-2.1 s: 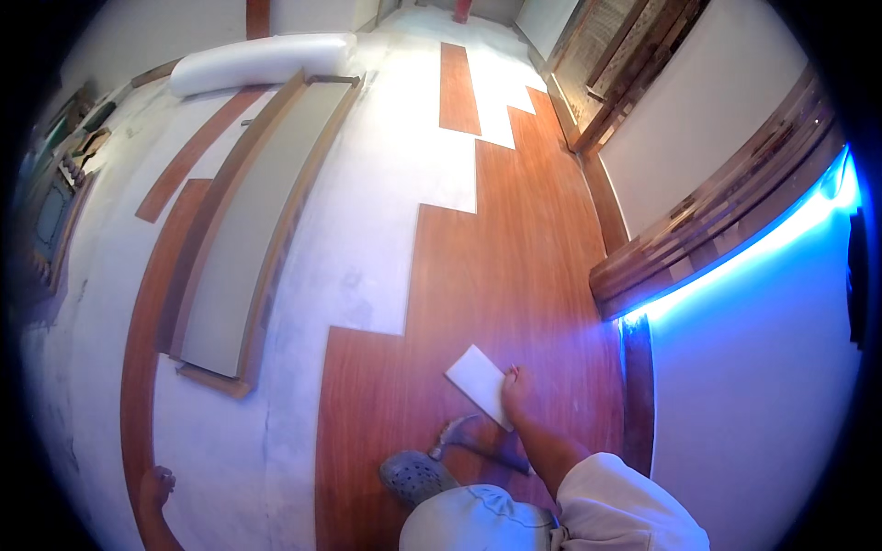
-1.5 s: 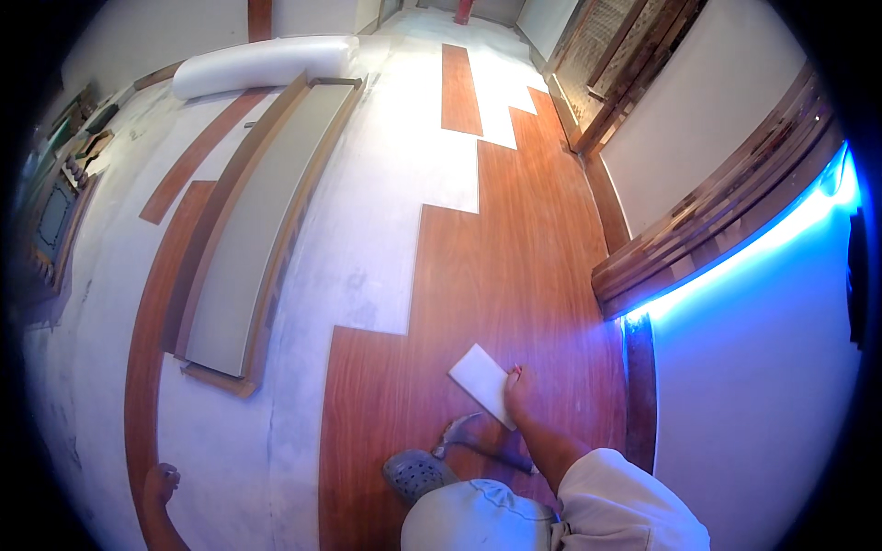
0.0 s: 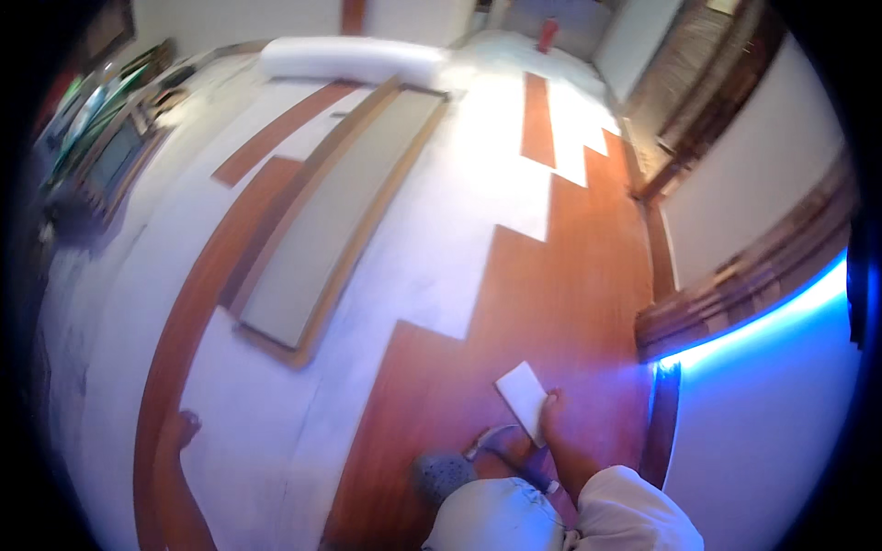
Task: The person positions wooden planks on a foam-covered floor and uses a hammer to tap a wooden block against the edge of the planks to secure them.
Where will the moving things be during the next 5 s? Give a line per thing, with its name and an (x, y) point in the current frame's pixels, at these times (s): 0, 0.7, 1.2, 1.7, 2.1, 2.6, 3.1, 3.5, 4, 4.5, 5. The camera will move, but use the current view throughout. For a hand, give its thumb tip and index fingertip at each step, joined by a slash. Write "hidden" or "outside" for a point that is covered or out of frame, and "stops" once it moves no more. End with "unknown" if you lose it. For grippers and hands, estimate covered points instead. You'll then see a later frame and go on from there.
claw hammer: (507, 456) (522, 442) (542, 423) (561, 412) (555, 417) (547, 428) (544, 430) (543, 430) (540, 421) (545, 427) (633, 510)
white tapping block: (525, 399) (555, 405) (553, 390) (554, 392) (549, 395) (542, 397) (540, 396) (540, 396) (540, 395) (545, 408) (692, 472)
reddish-brown floor plank with gray underside: (338, 200) (338, 200) (338, 200) (338, 200) (338, 200) (355, 188) (374, 179) (368, 176) (350, 180) outside hidden
left hand: (210, 404)/(206, 399) (219, 408)/(216, 402) (222, 405)/(217, 397) (287, 347)/(289, 345) (313, 303)/(310, 307) (309, 294)/(313, 302) (303, 301)/(306, 307) (288, 297)/(286, 300) (244, 340)/(246, 332) (71, 376)/(96, 356) unknown
right hand: (570, 396)/(566, 398) (519, 455)/(531, 438) (541, 446)/(551, 429) (550, 423)/(564, 409) (546, 429)/(562, 414) (538, 436)/(552, 423) (536, 435)/(550, 422) (536, 436)/(549, 423) (532, 432)/(547, 418) (532, 442)/(550, 432) (641, 526)/(658, 512)

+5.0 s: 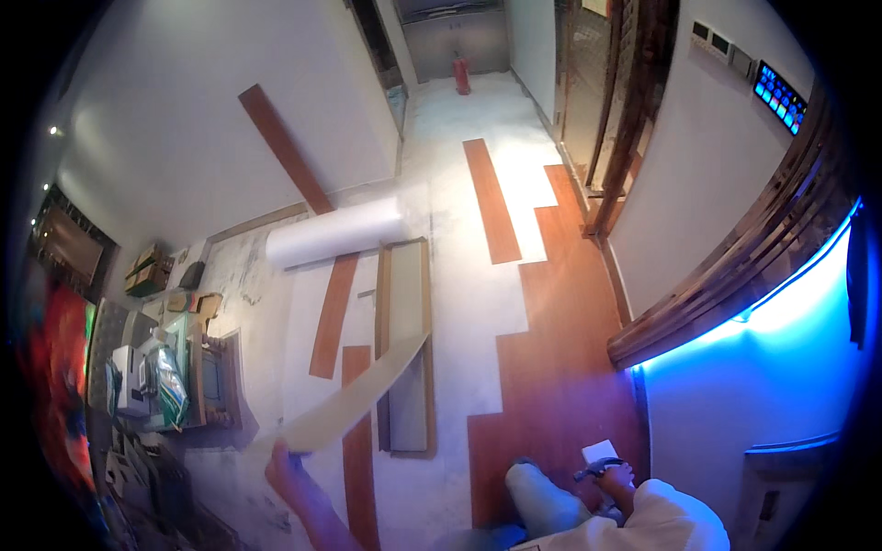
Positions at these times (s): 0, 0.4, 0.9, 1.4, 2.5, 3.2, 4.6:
claw hammer: (602, 470) (633, 449) (598, 346) hidden (479, 174) (494, 112) (466, 162)
white tapping block: (601, 456) (635, 434) (598, 333) hidden (489, 178) (504, 115) (475, 167)
reddish-brown floor plank with gray underside: (369, 390) (338, 307) (342, 246) (395, 85) (458, 17) (509, 48) (503, 160)
left hand: (274, 443)/(285, 436) (272, 342)/(254, 348) (303, 294)/(316, 295) (385, 147)/(383, 144) (446, 13)/(445, 15) (499, 32)/(499, 37) (493, 101)/(496, 105)
right hand: (591, 481)/(611, 470) (621, 458)/(636, 459) (588, 361)/(601, 369) (550, 170)/(562, 181) (471, 193)/(482, 209) (483, 124)/(486, 136) (461, 170)/(455, 175)

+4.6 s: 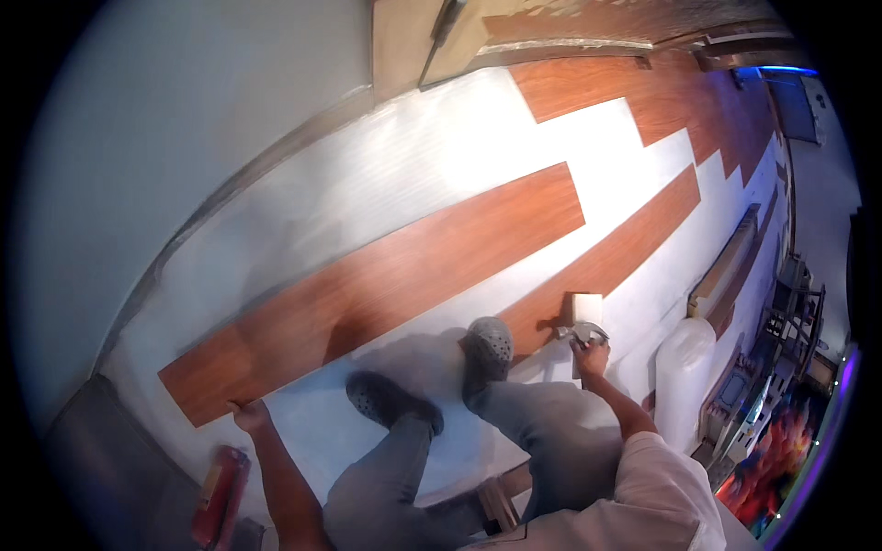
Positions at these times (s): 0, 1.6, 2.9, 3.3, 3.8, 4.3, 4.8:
claw hammer: (586, 340) (562, 338) stops
white tapping block: (588, 315) (563, 329) stops
reddish-brown floor plank with gray underside: (379, 285) (371, 251) (339, 263) (338, 268) (349, 286) (350, 293) (352, 293)
white foam underlay sheet: (351, 200) (351, 200) (351, 200) (351, 200) (351, 200) (311, 231) (319, 221)
small red marker: hidden (563, 190) (567, 198) (551, 200) (565, 241) (552, 251) (551, 253)
left hand: (224, 401)/(225, 385) (242, 341)/(249, 345) (261, 281)/(252, 272) (296, 258)/(277, 236) (301, 245)/(283, 223) (337, 235)/(333, 205) (311, 205)/(290, 179)
right hand: (570, 344)/(586, 345) (546, 195)/(559, 191) (555, 193)/(568, 210) (537, 198)/(553, 208) (554, 236)/(568, 252) (542, 249)/(554, 257) (542, 250)/(554, 256)

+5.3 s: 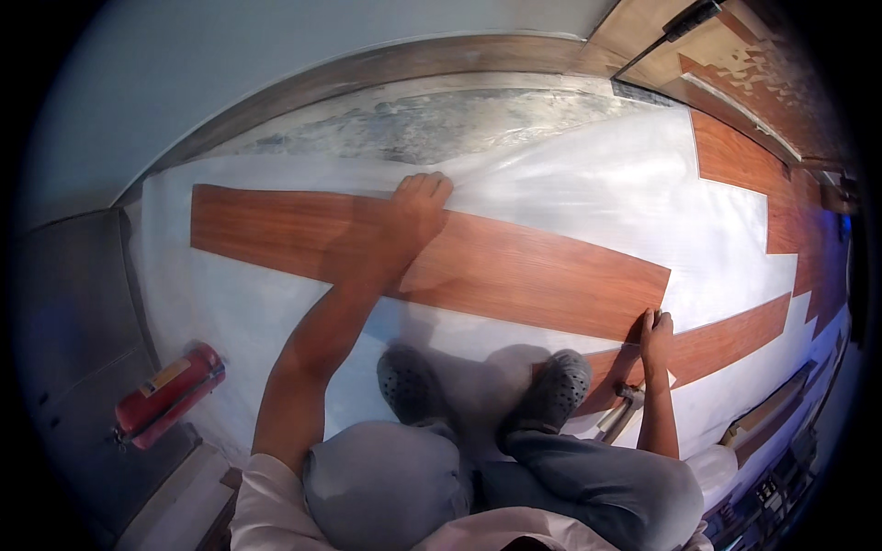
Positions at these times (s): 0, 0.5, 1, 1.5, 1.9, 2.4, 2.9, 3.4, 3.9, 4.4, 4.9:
reddish-brown floor plank with gray underside: (437, 262) (437, 258) (417, 245) (411, 242) (413, 243) (387, 242) (455, 239) (469, 225) (478, 195) (475, 186) (457, 187)
white foam underlay sheet: (469, 189) (477, 146) (444, 115) (422, 112) (422, 116) (357, 128) (524, 113) stops
small red marker: (656, 317) (656, 315) (657, 311) (658, 309) (659, 311) (658, 310) (683, 310) (695, 285) (695, 226) (664, 224) hidden
left hand: (441, 200)/(447, 186) (438, 169)/(436, 137) (434, 113)/(424, 80) (408, 113)/(395, 82) (401, 99)/(381, 69) (315, 121)/(293, 108) (291, 254)/(293, 253) (307, 249)/(313, 237) (343, 250)/(352, 236) (328, 250)/(339, 234) (329, 253)/(335, 241)
right hand: (651, 309)/(656, 320) (650, 308)/(655, 319) (649, 303)/(655, 315) (652, 302)/(658, 315) (652, 304)/(659, 315) (649, 303)/(655, 316) (673, 297)/(671, 320) (683, 273)/(679, 286) (684, 219)/(684, 226) (654, 225)/(662, 222) (593, 305)/(613, 286)

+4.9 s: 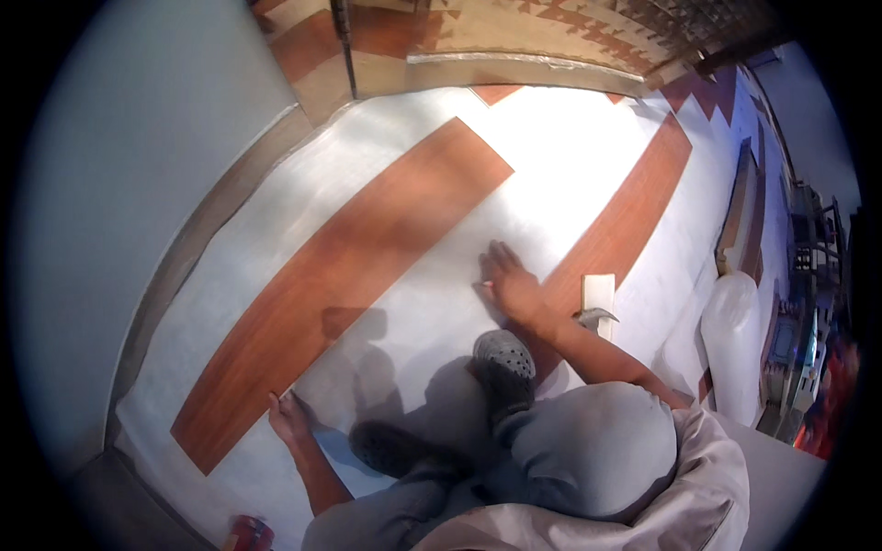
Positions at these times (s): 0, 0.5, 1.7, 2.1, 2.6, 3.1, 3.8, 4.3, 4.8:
reddish-brown floor plank with gray underside: (324, 275) (337, 265) (310, 287) (321, 287) (281, 335) (288, 333) (267, 291) (240, 317) (233, 307)
small red marker: hidden hidden hidden hidden (521, 171) (490, 153) (424, 169) (411, 179) (403, 185)
left hand: (270, 392)/(271, 380) (269, 391)/(278, 377) (273, 387)/(278, 375) (275, 390)/(278, 377) (279, 394)/(280, 398) (304, 381)/(268, 407) (263, 393)/(225, 408) (248, 382)/(220, 409) (255, 374)/(213, 393)
right hand: (483, 283)/(488, 255) (530, 315)/(531, 297) (518, 343)/(519, 331) (533, 283)/(533, 276) (514, 174)/(522, 165) (475, 155)/(486, 154) (414, 177)/(417, 163) (403, 185)/(400, 163) (396, 189)/(391, 164)

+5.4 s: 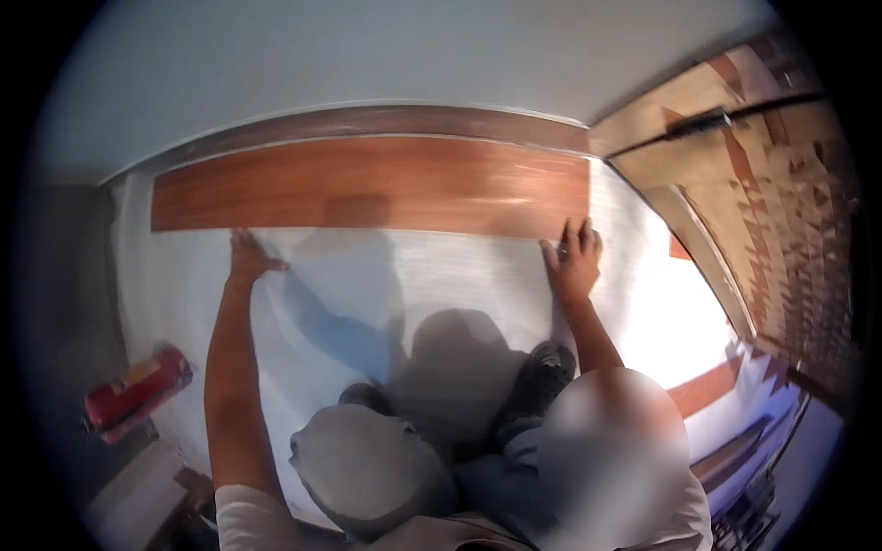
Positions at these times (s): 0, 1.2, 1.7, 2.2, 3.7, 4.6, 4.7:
reddish-brown floor plank with gray underside: (369, 183) (367, 184) (358, 185) (354, 182) (430, 174) (434, 167) (435, 166)
small red marker: (564, 249) (562, 248) (568, 246) (569, 244) hidden (594, 252) (594, 232)
left hand: (288, 269)/(241, 229) (280, 276)/(241, 233) (291, 271)/(249, 226) (294, 269)/(251, 224) (397, 230)/(377, 187) (405, 216)/(383, 186) (407, 217)/(390, 189)
right hand: (546, 246)/(572, 220) (548, 242)/(570, 217) (553, 241)/(574, 217) (554, 240)/(575, 216) (547, 245)/(559, 221) (557, 216)/(573, 197) (558, 196)/(575, 179)

